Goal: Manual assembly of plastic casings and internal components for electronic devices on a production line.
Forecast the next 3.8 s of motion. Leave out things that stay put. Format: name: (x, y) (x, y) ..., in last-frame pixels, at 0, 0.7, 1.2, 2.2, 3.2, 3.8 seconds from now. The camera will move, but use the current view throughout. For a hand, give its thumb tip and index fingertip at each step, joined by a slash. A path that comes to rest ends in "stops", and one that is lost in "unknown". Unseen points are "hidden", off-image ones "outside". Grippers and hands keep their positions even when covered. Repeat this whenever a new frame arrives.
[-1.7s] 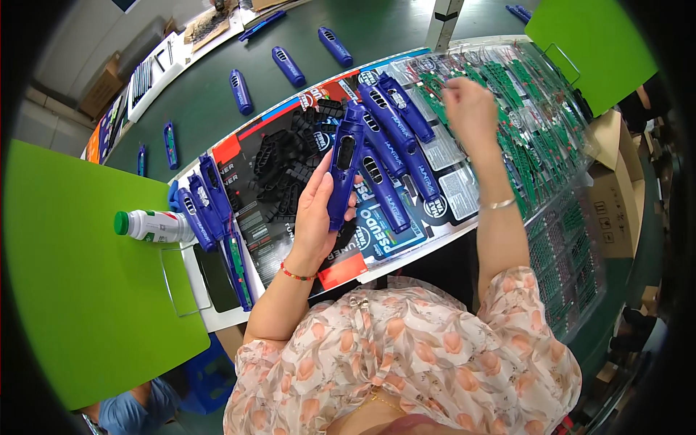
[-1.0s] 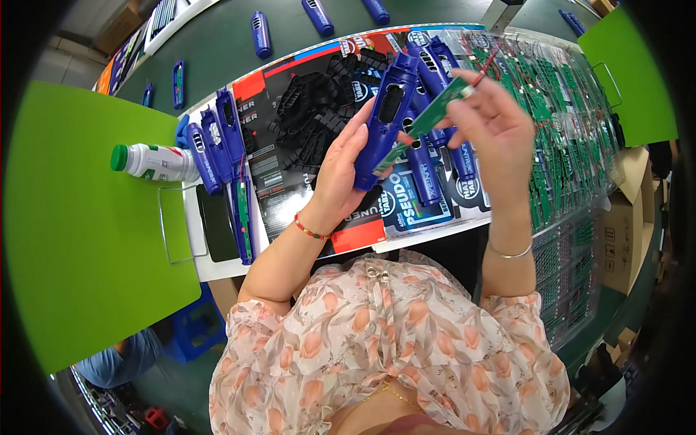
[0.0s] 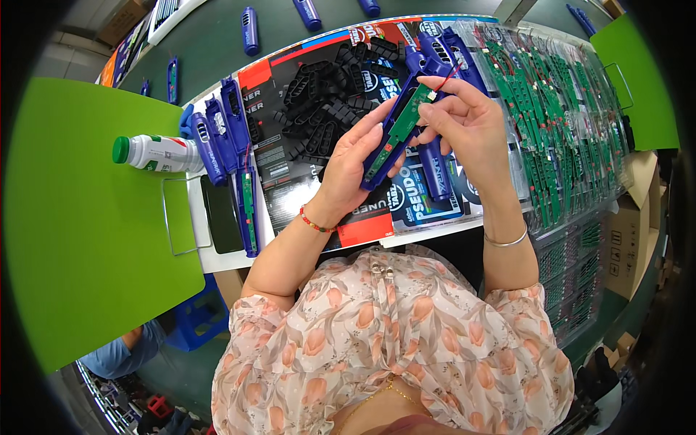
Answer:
blue plastic casing: (396, 125) (398, 114) (196, 22) (151, 76) stops
blue plastic casing: (250, 30) (250, 30) (250, 30) (210, 8) (270, 137) (270, 137)
blue plastic casing: (307, 12) (307, 12) (307, 12) (307, 12) (246, 22) (310, 49)
blue plastic casing: (369, 7) (369, 7) (369, 7) outside (377, 84) (377, 84)
green circuit board: (399, 128) (399, 107) (200, 20) (159, 74) stops
left hand: (377, 125)/(393, 99) (389, 125)/(389, 97) (217, 40)/(216, 33) (235, 51)/(220, 30) (259, 38)/(253, 25) (318, 79)/(312, 38)
right hand: (423, 106)/(419, 83) (411, 111)/(432, 60) (419, 128)/(427, 82) (320, 26)/(324, 14) (419, 145)/(426, 117) (394, 38)/(390, 35)

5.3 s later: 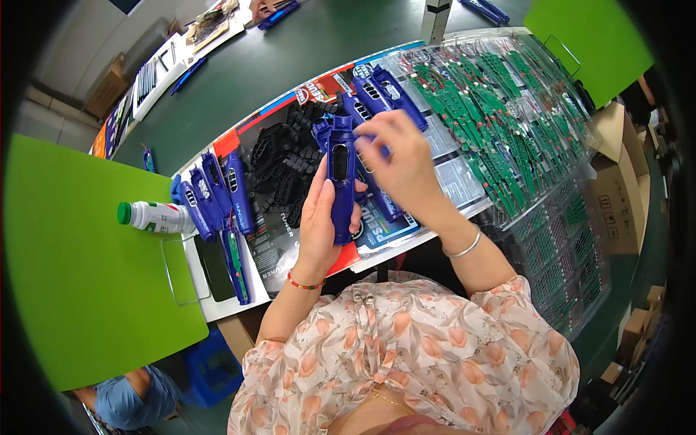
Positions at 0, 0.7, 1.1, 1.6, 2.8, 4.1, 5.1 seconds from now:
blue plastic casing: (341, 179) (328, 178) (321, 184) (312, 187) (297, 198) (222, 95) (187, 127)
blue plastic casing: (324, 133) (324, 133) (324, 133) (324, 133) (324, 133) (324, 133) (339, 165)
green circuit board: hidden hidden (244, 210) (216, 210) (244, 214) (220, 92) (186, 126)
black button insert: (340, 162) (335, 159) (339, 162) (338, 165) (324, 172) hidden hidden
left hand: (328, 183)/(330, 155) (318, 177)/(328, 151) (322, 181)/(328, 154) (323, 185)/(329, 157) (318, 190)/(319, 162) (223, 97)/(219, 95) (347, 162)/(318, 130)
right hand: (370, 140)/(372, 133) (450, 73)/(457, 59) (367, 160)/(368, 122) (350, 174)/(346, 145) (338, 180)/(332, 150) (313, 169)/(309, 166) (377, 137)/(377, 124)

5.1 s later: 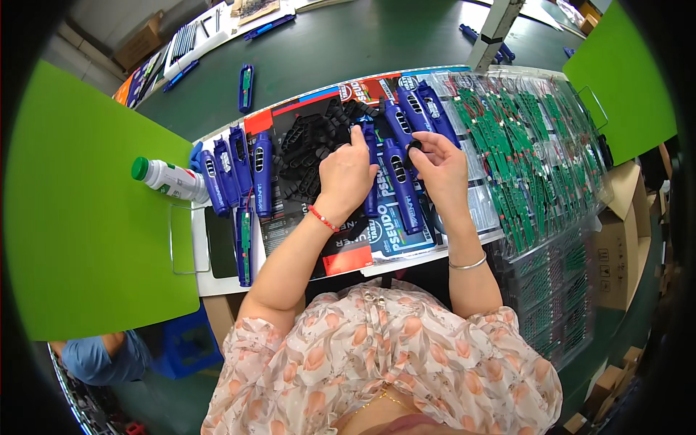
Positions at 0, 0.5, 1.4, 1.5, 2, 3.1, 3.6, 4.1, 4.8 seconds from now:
blue plastic casing: (370, 169) (373, 173) (389, 200) (394, 199) (387, 199) (375, 190) (372, 188) (372, 190) (365, 192)
green circuit board: hidden hidden hidden hidden hidden (405, 175) (382, 192) (375, 192) (366, 196)
black button insert: (413, 152) (402, 154) (388, 181) (391, 181) (386, 181) (380, 173) (378, 171) (378, 172) hidden
left hand: (375, 167)/(354, 130) (375, 169)/(369, 148) (385, 196)/(380, 168) (388, 194)/(383, 167) (386, 189)/(382, 163) (362, 178)/(371, 156) (361, 176)/(370, 153) (365, 179)/(374, 154) (359, 181)/(365, 156)
right hand: (412, 150)/(413, 137) (413, 151)/(414, 139) (393, 178)/(404, 155) (399, 176)/(409, 152) (493, 126)/(495, 122) (425, 155)/(436, 122) (399, 178)/(405, 155) (391, 176)/(392, 154) (384, 177)/(382, 157)

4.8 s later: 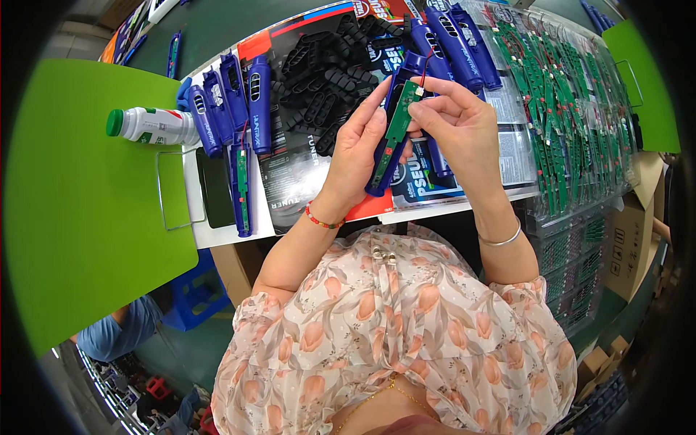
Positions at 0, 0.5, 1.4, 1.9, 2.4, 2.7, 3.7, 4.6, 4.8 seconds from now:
blue plastic casing: (394, 125) (391, 116) outside (190, 29) stops
blue plastic casing: hidden hidden outside outside outside (433, 13) (427, 116) (421, 117) (421, 118)
green circuit board: (396, 130) (392, 104) outside (190, 28) stops
green circuit board: hidden hidden hidden hidden hidden hidden hidden (480, 110) (440, 129)
black button insert: hidden hidden hidden (438, 75) (492, 75) (484, 58) (421, 98) stops
left hand: (381, 109)/(389, 79) (397, 119)/(383, 74) outside outside outside (414, 39)/outside (422, 123)/(412, 81) (402, 100)/(413, 80) (399, 101)/(411, 81)
right hand: (414, 106)/(413, 82) (404, 110)/(411, 70) (363, 140)/(374, 124) (434, 85)/(437, 59) (491, 75)/(497, 56) (484, 59)/(490, 39) (467, 81)/(474, 73) (517, 91)/(523, 71) (474, 109)/(482, 89)

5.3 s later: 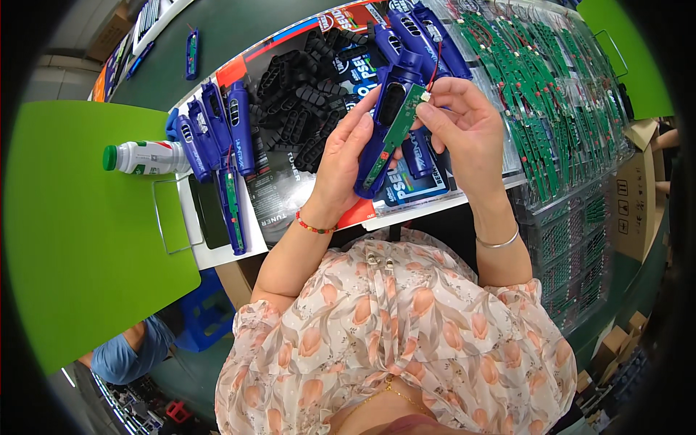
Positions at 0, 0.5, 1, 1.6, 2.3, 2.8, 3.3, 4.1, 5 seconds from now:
blue plastic casing: (386, 127) (386, 133) (372, 127) (239, 9) (122, 105) stops
blue plastic casing: outside outside outside outside outside outside (368, 110) (386, 109) (359, 130)
green circuit board: (396, 133) (387, 119) (377, 109) (240, 5) (238, 21) stops
black button insert: hidden hidden hidden hidden (360, 112) (417, 67) (383, 91) (383, 98) (363, 108)
left hand: (365, 113)/(380, 90) (387, 131)/(382, 95) (380, 125)/(367, 87) (244, 7)/outside outside (322, 10)/outside (348, 103)/(363, 80) (381, 129)/(372, 90) (342, 115)/(355, 93)
right hand: (422, 108)/(427, 88) (404, 112)/(410, 93) (385, 112)/(420, 55) (372, 136)/(370, 126) (367, 131)/(357, 111) (422, 64)/(421, 48) (393, 90)/(391, 71) (380, 110)/(405, 55) (498, 54)/(502, 48)

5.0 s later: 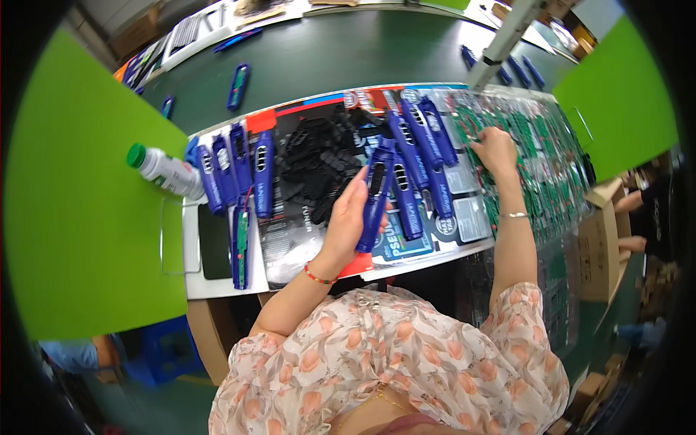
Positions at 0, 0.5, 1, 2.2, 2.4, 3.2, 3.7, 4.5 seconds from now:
blue plastic casing: (375, 196) (365, 185) (372, 186) (368, 200) (367, 200) (364, 183) (296, 72) (289, 72)
green circuit board: (470, 139) (475, 136) (390, 191) (369, 200) (365, 202) (364, 172) (296, 65) (289, 71)
black button insert: (377, 179) (368, 169) (375, 169) hidden hidden hidden hidden hidden
black button insert: (357, 232) (357, 232) (357, 232) (357, 232) (357, 232) (357, 232) (357, 232) (390, 207)
left hand: (363, 182)/(371, 166) (352, 177)/(358, 157) (356, 178)/(366, 159) (355, 188)/(367, 169) (353, 189)/(367, 170) (364, 185)/(359, 156) (301, 67)/(301, 63) (332, 56)/(333, 43)
right hand: (481, 143)/(486, 138) (503, 120)/(507, 106) (409, 168)/(412, 153) (385, 178)/(385, 161) (382, 180)/(382, 163) (370, 173)/(395, 125) (397, 182)/(400, 167) (384, 214)/(386, 194)

